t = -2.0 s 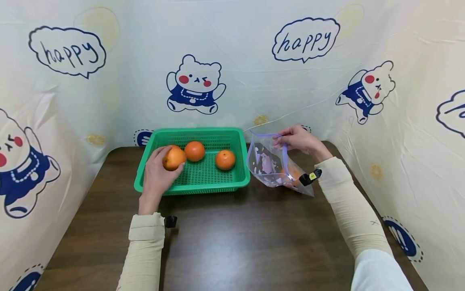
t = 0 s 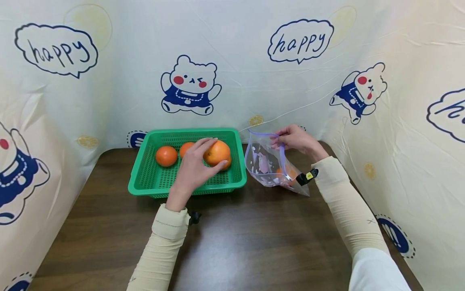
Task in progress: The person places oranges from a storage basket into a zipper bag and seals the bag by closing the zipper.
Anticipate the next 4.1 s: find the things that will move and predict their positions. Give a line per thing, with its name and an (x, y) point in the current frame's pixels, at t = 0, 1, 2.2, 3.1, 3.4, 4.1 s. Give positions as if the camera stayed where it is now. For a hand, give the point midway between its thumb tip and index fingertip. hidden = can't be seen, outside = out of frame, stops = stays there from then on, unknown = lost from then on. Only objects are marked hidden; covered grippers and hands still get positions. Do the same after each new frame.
orange: (216, 153) (229, 153) (246, 157) (255, 160) (258, 161) (261, 163)
left hand: (215, 151) (228, 153) (247, 158) (255, 161) (258, 162) (261, 165)

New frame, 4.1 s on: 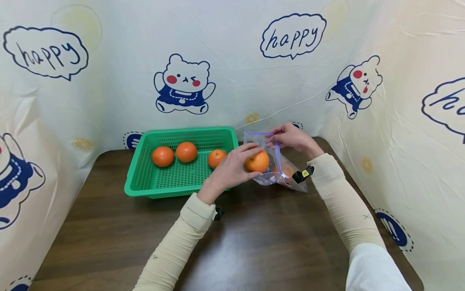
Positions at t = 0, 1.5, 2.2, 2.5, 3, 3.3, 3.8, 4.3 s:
orange: (257, 161) (265, 171) (270, 156) stops
left hand: (256, 163) (256, 163) (241, 161) (234, 160) (226, 159) (223, 160) (220, 160) (219, 160)

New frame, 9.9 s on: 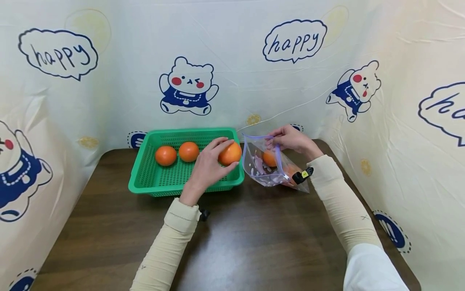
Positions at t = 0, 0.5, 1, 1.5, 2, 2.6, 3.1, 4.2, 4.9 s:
orange: (230, 153) (234, 151) (240, 153) (246, 156) (251, 159) (252, 161) (254, 162) (257, 165) (270, 170)
left hand: (229, 152) (234, 151) (240, 154) (246, 160) (250, 164) (252, 165) (253, 165) (257, 166) (250, 168)

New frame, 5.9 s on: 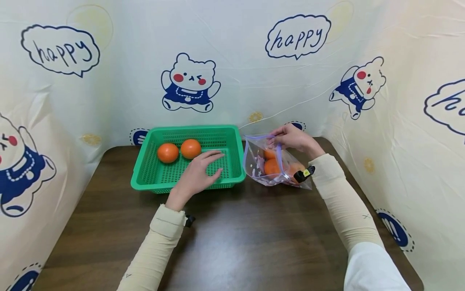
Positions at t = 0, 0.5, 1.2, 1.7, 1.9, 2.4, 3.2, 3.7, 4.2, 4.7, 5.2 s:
left hand: (217, 163) (198, 165) (174, 161) (166, 160) (167, 159) (167, 159) (166, 156) (167, 155) (169, 156) stops

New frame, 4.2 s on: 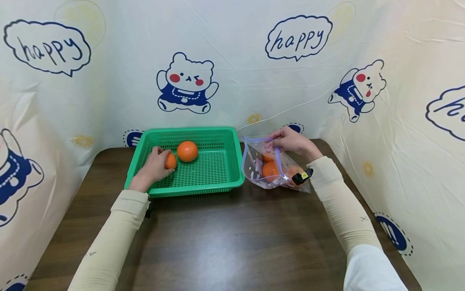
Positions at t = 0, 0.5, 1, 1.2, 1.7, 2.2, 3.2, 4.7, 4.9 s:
orange: (167, 161) (167, 163) (167, 162) (167, 162) (170, 158) (174, 156) (188, 159) (204, 162) (208, 162)
left hand: (165, 159) (164, 162) (163, 162) (163, 161) (167, 157) (173, 155) (186, 159) (204, 165) (207, 165)

